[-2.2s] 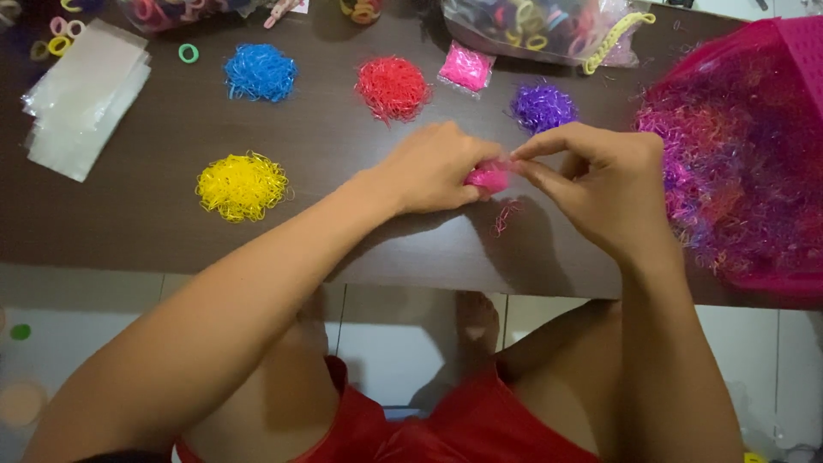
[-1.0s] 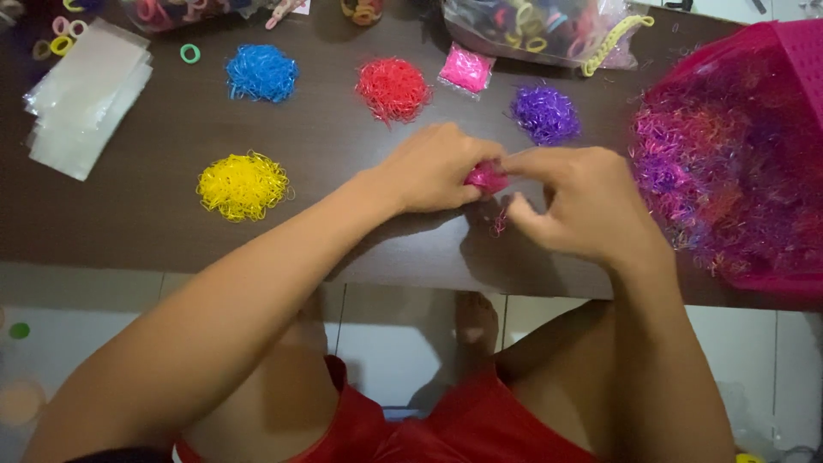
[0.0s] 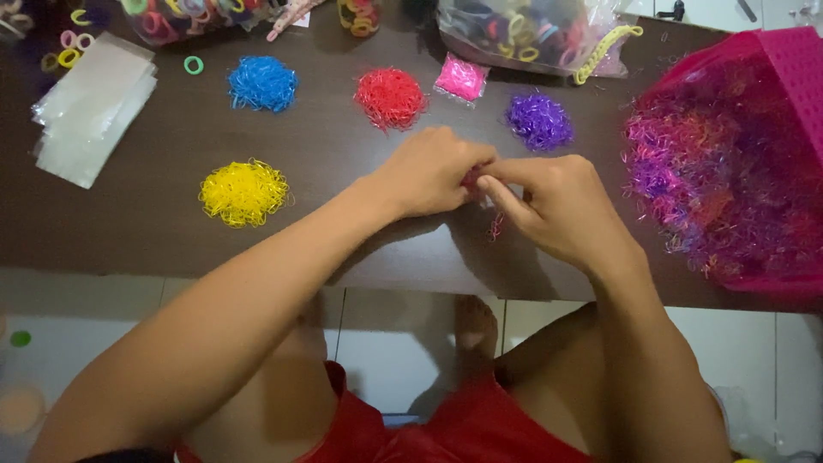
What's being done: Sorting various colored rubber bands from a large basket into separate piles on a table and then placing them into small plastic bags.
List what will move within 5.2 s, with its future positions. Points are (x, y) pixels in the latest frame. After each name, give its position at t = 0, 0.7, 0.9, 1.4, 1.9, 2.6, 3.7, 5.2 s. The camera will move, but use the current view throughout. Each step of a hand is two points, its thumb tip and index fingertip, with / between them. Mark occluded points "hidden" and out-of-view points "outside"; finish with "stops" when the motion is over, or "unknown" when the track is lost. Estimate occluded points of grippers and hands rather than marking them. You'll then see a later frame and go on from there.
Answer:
small plastic bag of pink rubber bands: (473, 180) (477, 173) (475, 172) (475, 169) (485, 170) (439, 99) (462, 146) (483, 176)
left hand: (473, 194)/(480, 178) (472, 187)/(482, 170) (475, 190)/(492, 165) (474, 189)/(492, 161) (478, 188)/(493, 169) (441, 113)/(446, 84) (456, 162)/(469, 138) (473, 189)/(494, 170)
right hand: (496, 181)/(479, 181) (496, 171)/(497, 167) (487, 183)/(492, 181) (490, 182)/(495, 188) (517, 156)/(526, 192) (522, 193)/(494, 171) (549, 156)/(548, 149) (529, 201)/(505, 168)

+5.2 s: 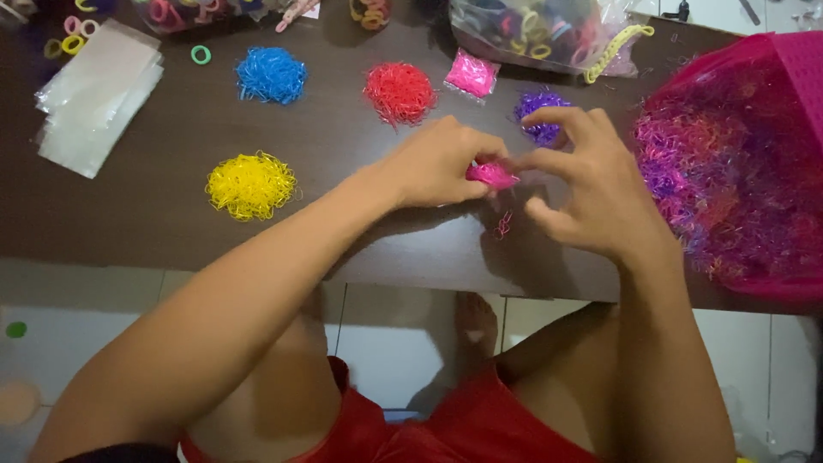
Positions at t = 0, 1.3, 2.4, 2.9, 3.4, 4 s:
small plastic bag of pink rubber bands: (491, 175) (460, 118) (484, 169) (487, 175) (489, 174) (478, 143)
small clump of pink rubber bands: (504, 224) (500, 230) (539, 155) (523, 168) hidden hidden
left hand: (481, 188)/(502, 170) (455, 137)/(469, 102) (471, 180)/(490, 164) (471, 185)/(491, 167) (480, 188)/(497, 168) (472, 157)/(488, 139)
right hand: (538, 201)/(515, 168) (513, 241)/(509, 217) (548, 157)/(546, 145) (531, 174)/(534, 162) (530, 204)/(512, 177) (582, 160)/(565, 132)

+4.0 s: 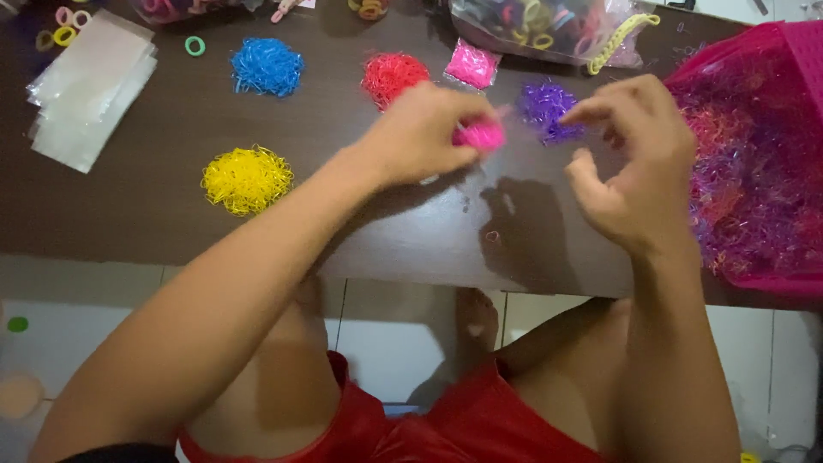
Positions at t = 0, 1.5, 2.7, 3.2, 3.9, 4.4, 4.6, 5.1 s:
small plastic bag of pink rubber bands: (480, 135) (490, 158) (490, 171) (512, 137) (515, 130) (516, 143) (521, 142) (522, 132)
left hand: (474, 149)/(490, 131) (481, 173)/(498, 148) (482, 182)/(505, 167) (518, 151)/(525, 132) (511, 159)/(523, 120) (522, 168)/(523, 135) (515, 118)/(512, 127) (509, 100)/(498, 71)
right hand: (586, 153)/(570, 124) (578, 133)/(588, 131) (514, 195)/(499, 164) (521, 147)/(530, 117) (535, 145)/(545, 109) (539, 130)/(538, 126) (549, 120)/(548, 117) (557, 107)/(579, 83)

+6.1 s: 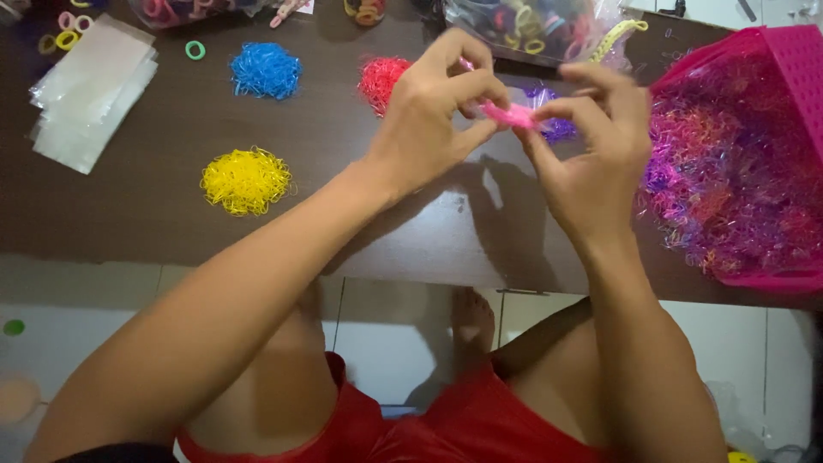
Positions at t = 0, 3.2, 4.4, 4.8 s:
small plastic bag of pink rubber bands: (511, 116) (447, 79) stops
pile of yellow rubber bands: (244, 181) (244, 181) (236, 178) (280, 174)
left hand: (502, 116)/(502, 107) outside (248, 159)/(197, 129) (322, 167)/(277, 131)
right hand: (518, 119)/(536, 117) outside outside outside

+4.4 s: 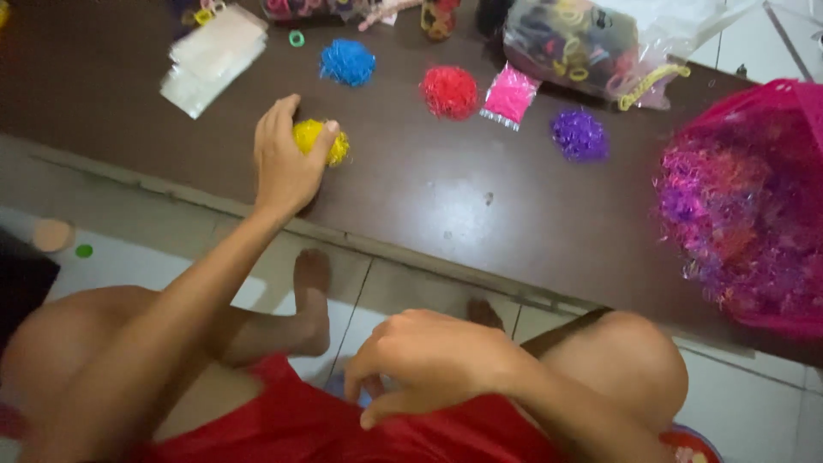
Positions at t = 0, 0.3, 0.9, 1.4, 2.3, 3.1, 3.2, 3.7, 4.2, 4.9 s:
pile of yellow rubber bands: (319, 141) (354, 144) (429, 168) (456, 173) (447, 176) (457, 178) (452, 180) (452, 180) (463, 181) (507, 196)
left hand: (329, 130)/(295, 101) (387, 148)/(357, 112) (456, 184)/(445, 141) (490, 177)/(466, 131) (467, 164)/(445, 129) (491, 193)/(480, 132) (433, 159)/(425, 95) (402, 164)/(364, 120) (491, 200)/(465, 147) (532, 219)/(518, 165)
right hand: (374, 424)/(361, 403) (363, 418)/(352, 397) (372, 412)/(366, 392) (373, 408)/(364, 389) (372, 407)/(363, 384) (370, 407)/(362, 384) (371, 410)/(365, 383) (367, 406)/(359, 377) (370, 408)/(365, 380) (376, 411)/(365, 386)

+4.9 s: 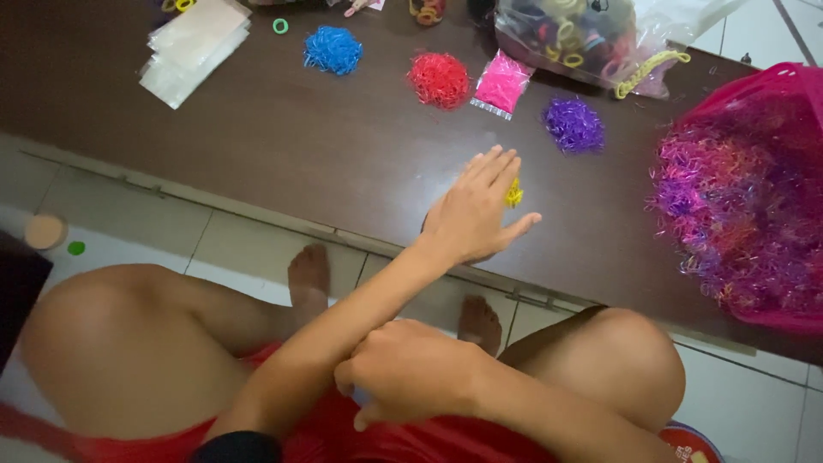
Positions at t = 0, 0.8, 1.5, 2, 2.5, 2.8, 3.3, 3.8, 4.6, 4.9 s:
empty clear plastic bag: hidden hidden hidden hidden (217, 47) (221, 49) (223, 46) (222, 45) (238, 20) (395, 87)
left hand: (530, 217)/(515, 160) (377, 40)/(356, 15) (198, 50)/(158, 14) (207, 55)/(178, 25) (206, 59)/(176, 28) (205, 54)/(169, 28) (197, 31)/(166, 28) (185, 42)/(180, 38) (247, 16)/(232, 16) (387, 91)/(392, 91)
right hand: (368, 422)/(357, 395) (389, 358)/(382, 334) (409, 264)/(399, 223) (400, 268)/(397, 263) (388, 315)/(390, 311) (393, 305)/(391, 306) (406, 249)/(397, 227) (418, 238)/(409, 255) (393, 297)/(384, 300) (431, 185)/(404, 179)

